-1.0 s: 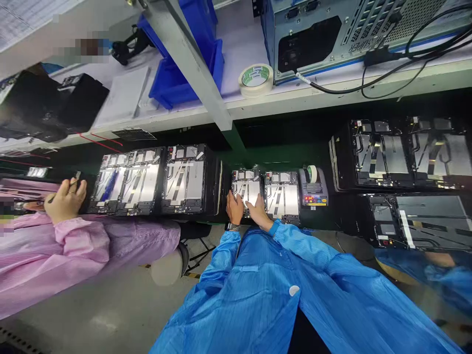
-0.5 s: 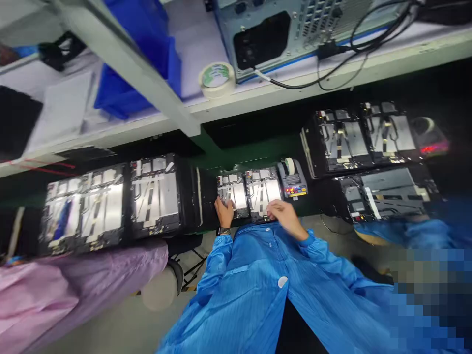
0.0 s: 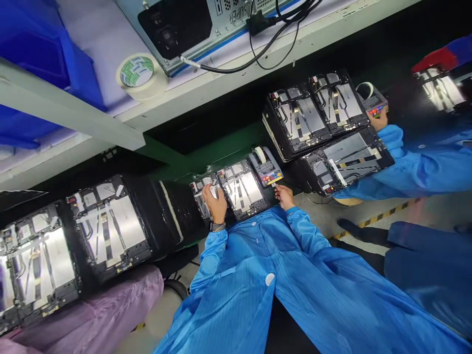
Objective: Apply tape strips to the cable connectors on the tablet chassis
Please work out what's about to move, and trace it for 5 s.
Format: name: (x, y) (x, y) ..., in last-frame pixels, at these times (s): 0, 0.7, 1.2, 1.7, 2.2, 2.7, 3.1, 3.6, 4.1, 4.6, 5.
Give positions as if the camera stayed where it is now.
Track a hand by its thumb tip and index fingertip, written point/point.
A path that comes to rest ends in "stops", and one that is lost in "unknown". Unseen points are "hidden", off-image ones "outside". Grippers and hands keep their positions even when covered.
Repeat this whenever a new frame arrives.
small white tape strip: (274, 185) (273, 186) (273, 186) (286, 176) (241, 138) (238, 140) (235, 141) (232, 138) (233, 148) (233, 147) (245, 138)
left hand: (219, 189)/(212, 183) (246, 173)/(241, 164) (243, 170)/(240, 163) (242, 170)/(240, 163) (242, 170)/(238, 161) stops
right hand: (274, 184)/(277, 187) (273, 186)/(281, 188) (274, 184)/(281, 185) (277, 184)/(285, 179) (246, 166)/(243, 141) (247, 165)/(241, 141) (247, 165)/(239, 142) (246, 163)/(238, 140) (247, 167)/(236, 151) (245, 170)/(235, 150) (246, 164)/(245, 141)

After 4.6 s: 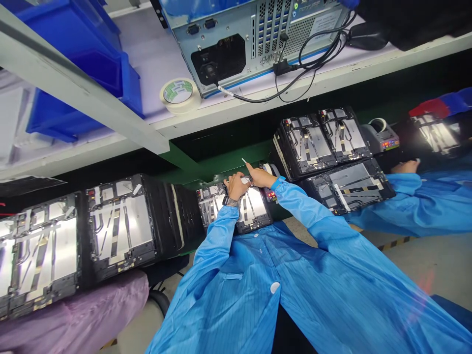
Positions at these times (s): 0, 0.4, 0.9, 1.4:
small white tape strip: (244, 161) (256, 154) (231, 177) (224, 184)
left hand: (250, 182)/(245, 177) (252, 183)/(245, 177) (220, 185)/(217, 178) (229, 192)/(224, 186)
right hand: (253, 184)/(246, 164) (254, 178)/(256, 157) (238, 192)/(235, 178) (233, 187)/(221, 181)

